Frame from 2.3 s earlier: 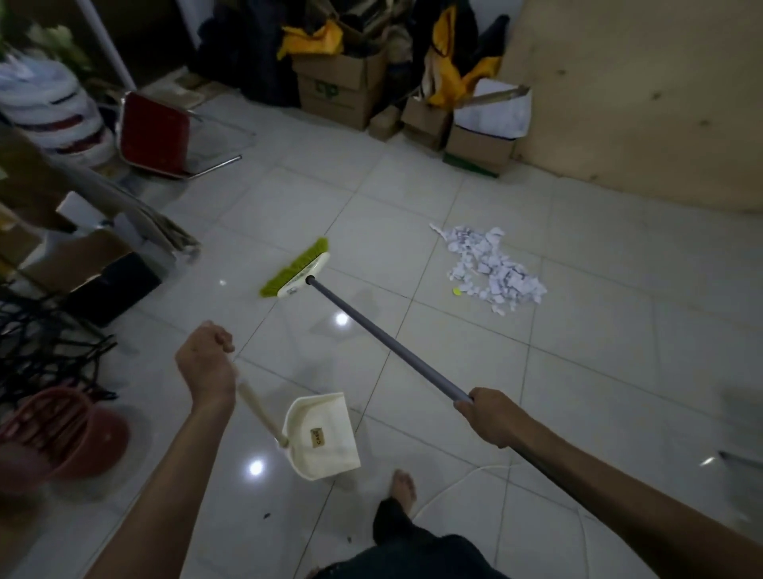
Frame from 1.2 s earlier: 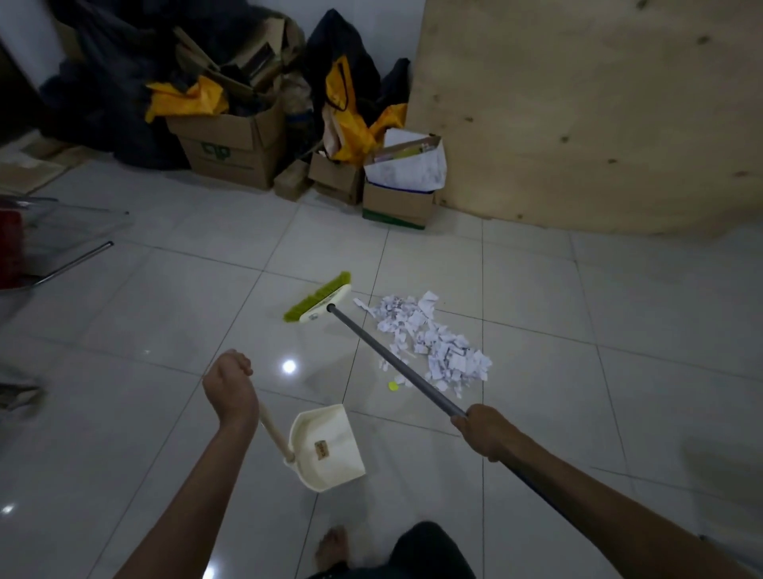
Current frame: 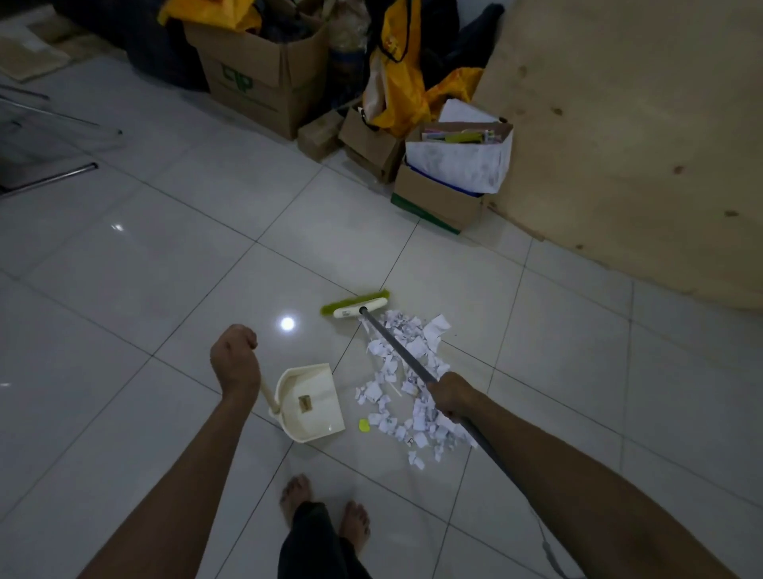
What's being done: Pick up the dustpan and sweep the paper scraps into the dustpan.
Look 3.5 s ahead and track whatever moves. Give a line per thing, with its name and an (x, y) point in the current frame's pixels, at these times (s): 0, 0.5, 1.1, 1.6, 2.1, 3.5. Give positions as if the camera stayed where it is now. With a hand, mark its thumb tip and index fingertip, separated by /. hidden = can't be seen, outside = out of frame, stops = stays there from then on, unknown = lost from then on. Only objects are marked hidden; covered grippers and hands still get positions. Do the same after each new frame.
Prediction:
broom with green bristles and gray handle: (398, 346) (413, 380) (408, 344) (423, 335) (396, 371) (396, 386)
cream long-handled dustpan: (305, 404) (318, 388) (315, 386) (305, 385) (290, 388) (291, 391)
bunch of white paper scraps: (391, 351) (391, 351) (391, 351) (391, 351) (371, 389) (368, 404)
left hand: (243, 341)/(258, 341) (252, 322)/(268, 326) (245, 334)/(266, 339) (247, 334)/(268, 339) (250, 326)/(267, 337) (264, 325)/(275, 339)
right hand: (430, 389)/(438, 395) (460, 443)/(456, 435) (442, 385)/(444, 380) (442, 379)/(446, 385) (453, 417)/(448, 411) (414, 441)/(416, 442)

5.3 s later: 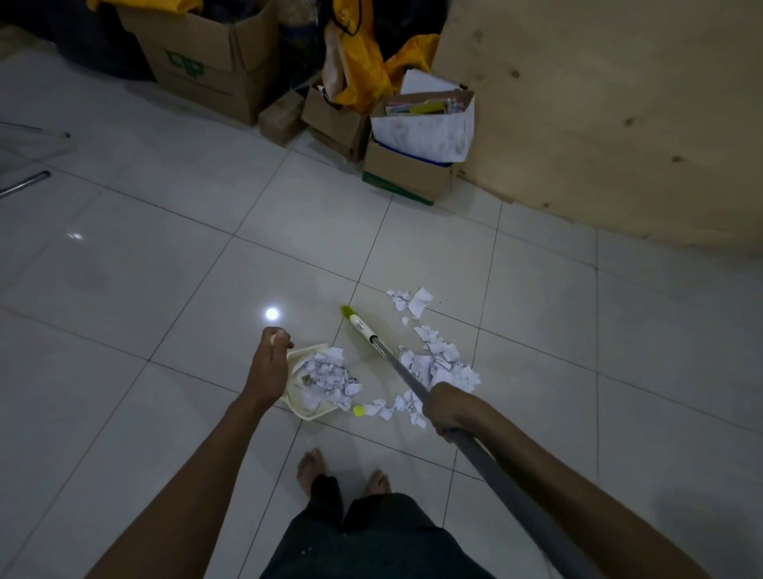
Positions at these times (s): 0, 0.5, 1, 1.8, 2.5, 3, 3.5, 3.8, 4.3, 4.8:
broom with green bristles and gray handle: hidden (373, 387) (374, 364) (360, 339) (322, 345) (336, 357) (316, 391) (333, 396) (352, 399) (359, 405)
cream long-handled dustpan: (310, 383) (313, 384) (314, 381) (301, 384) (260, 389) (258, 393) (254, 408) (264, 413) (291, 432) (276, 439)
bunch of white paper scraps: hidden (313, 384) (315, 378) (303, 381) (262, 387) (260, 394) (258, 406) (265, 411) (294, 424) (277, 432)
left hand: (281, 334)/(290, 342) (286, 331)/(293, 340) (286, 335)/(293, 345) (176, 370)/(200, 368) (170, 376)/(188, 377) (175, 373)/(194, 372) (172, 377)/(195, 379) (172, 393)/(188, 384) (186, 444)/(201, 449) (189, 426)/(205, 436)

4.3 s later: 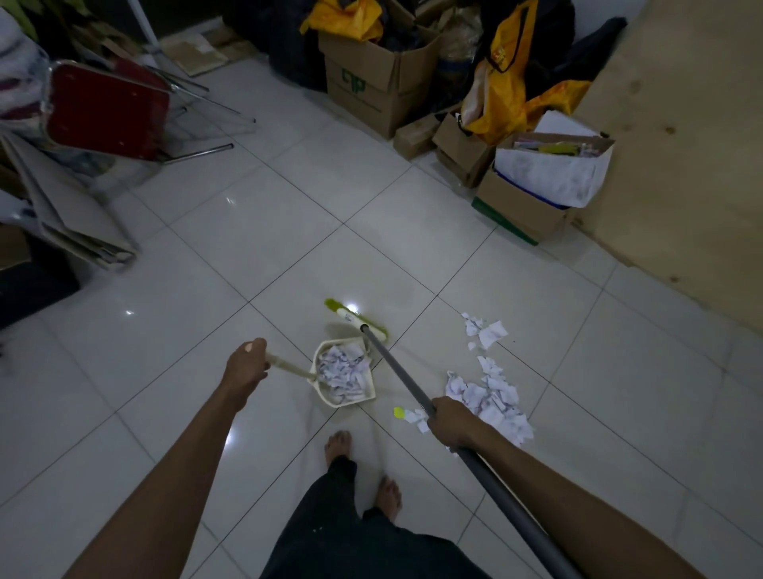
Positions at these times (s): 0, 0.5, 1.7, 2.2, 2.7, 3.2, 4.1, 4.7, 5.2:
broom with green bristles and gray handle: (397, 368) (401, 376) (381, 397) (387, 374) (373, 393) (387, 368) (388, 383) (376, 378) (382, 381)
cream long-handled dustpan: (339, 371) (325, 372) (311, 370) (308, 369) (299, 369) (307, 364) (306, 366) (301, 375) (299, 387)
bunch of white paper scraps: (342, 370) (327, 372) (312, 370) (312, 368) (302, 369) (310, 364) (307, 365) (302, 373) (299, 383)
left hand: (262, 343)/(270, 353) (269, 329)/(275, 347) (263, 314)/(267, 332) (264, 324)/(272, 337) (267, 333)/(272, 342) (259, 339)/(267, 345) (252, 362)/(260, 359) (235, 446)/(241, 445) (246, 455)/(253, 466)
right hand: (434, 421)/(434, 419) (430, 424)/(434, 426) (433, 452)/(425, 456) (446, 437)/(434, 439) (421, 448)/(418, 450) (436, 428)/(431, 432) (439, 448)/(436, 452) (413, 428)/(412, 433) (421, 432)/(425, 438)

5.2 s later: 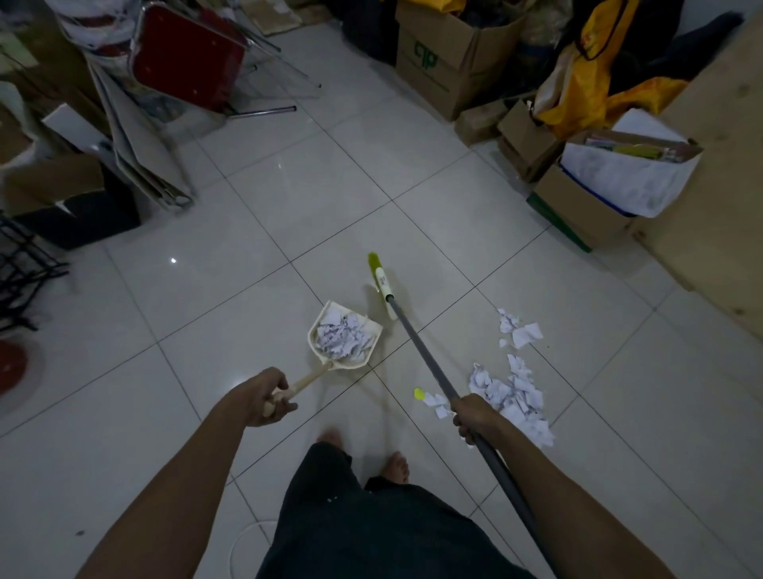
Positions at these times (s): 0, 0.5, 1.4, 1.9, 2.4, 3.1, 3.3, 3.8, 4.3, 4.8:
broom with green bristles and gray handle: (422, 349) (431, 354) (303, 328) (154, 339) (13, 349) outside outside outside outside outside
cream long-handled dustpan: (341, 339) (337, 342) (168, 311) outside outside outside outside outside outside outside
bunch of white paper scraps: (342, 335) (337, 333) (217, 281) (61, 317) outside outside outside outside outside outside
left hand: (284, 392)/(289, 404) (284, 420)/(289, 429) (153, 463)/(158, 476) outside outside outside outside outside outside outside
right hand: (454, 406)/(458, 411) (456, 409)/(469, 420) (357, 403)/(362, 424) (236, 403)/(244, 423) (124, 387)/(136, 399) outside outside outside outside outside

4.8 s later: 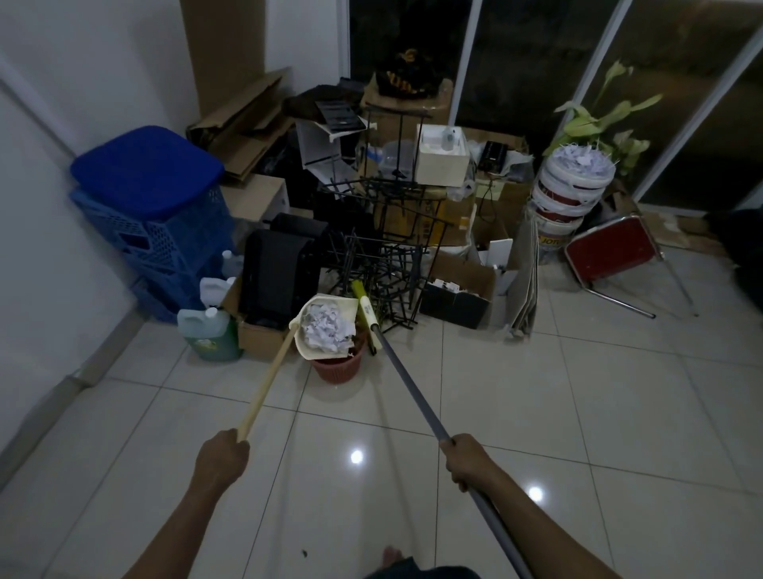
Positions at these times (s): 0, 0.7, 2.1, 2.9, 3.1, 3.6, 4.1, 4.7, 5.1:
broom with green bristles and gray handle: (410, 384) (420, 390) (427, 383) (425, 383) (430, 386) (474, 437) (592, 550) outside outside
cream long-handled dustpan: (322, 328) (325, 329) (336, 323) (330, 312) (331, 310) (370, 321) (487, 379) (691, 545) outside
bunch of white paper scraps: (327, 330) (324, 337) (337, 358) (337, 358) (337, 358) (337, 358) (337, 358) hidden hidden
left hand: (240, 441)/(237, 453) (240, 465)/(234, 462) (248, 476)/(240, 453) (234, 463)/(224, 444) (221, 455)/(214, 439) (232, 443)/(232, 424) (331, 453)/(334, 448) (506, 545)/(500, 531) outside
right hand: (441, 440)/(445, 456) (452, 445)/(457, 463) (462, 437)/(466, 454) (462, 438)/(464, 455) (468, 449)/(469, 467) (513, 541)/(507, 558) outside outside outside

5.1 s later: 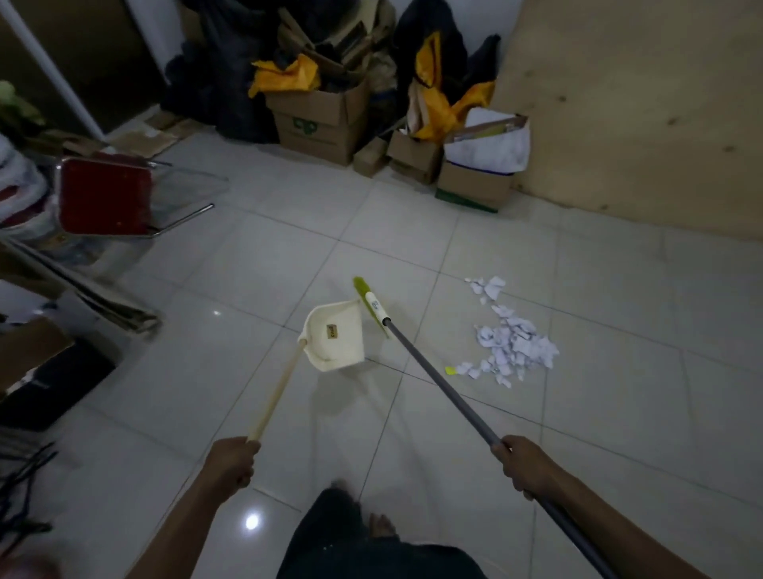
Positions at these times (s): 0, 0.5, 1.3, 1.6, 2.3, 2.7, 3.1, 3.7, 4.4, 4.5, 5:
broom with green bristles and gray handle: (440, 381) (485, 333) (529, 290) (512, 284) (516, 272) (503, 294) (520, 297) (541, 308) (530, 282) (530, 281) (493, 304)
cream long-handled dustpan: (331, 335) (402, 317) (459, 296) (453, 291) (439, 275) (439, 277) (446, 274) (454, 276) (450, 277) stops
bunch of white paper scraps: (513, 347) (513, 347) (513, 347) (513, 347) (518, 272) (503, 287) (495, 288) (497, 290) (475, 276) (475, 279) (465, 294)
small yellow-green scrap: (451, 370) (451, 370) (451, 370) (451, 370) (451, 370) (451, 370) (451, 370) (451, 370) (457, 279) (454, 285) (454, 285)
left hand: (254, 451)/(256, 454) (334, 370)/(334, 375) (416, 274)/(419, 269) (401, 245)/(412, 260) (416, 244)/(426, 259) (417, 244)/(428, 259) (441, 243)/(441, 263) (446, 239)/(445, 257) (437, 240)/(437, 259) (436, 242)/(438, 260) (436, 247)/(438, 264)
right hand: (493, 445)/(498, 463) (521, 387)/(526, 403) (557, 322)/(561, 327) (536, 311)/(535, 313) (531, 299)/(531, 302) (522, 321)/(527, 323) (551, 326)/(551, 335) (550, 331)/(547, 328) (556, 310)/(555, 307) (553, 309)/(550, 310) (509, 329)/(509, 336)

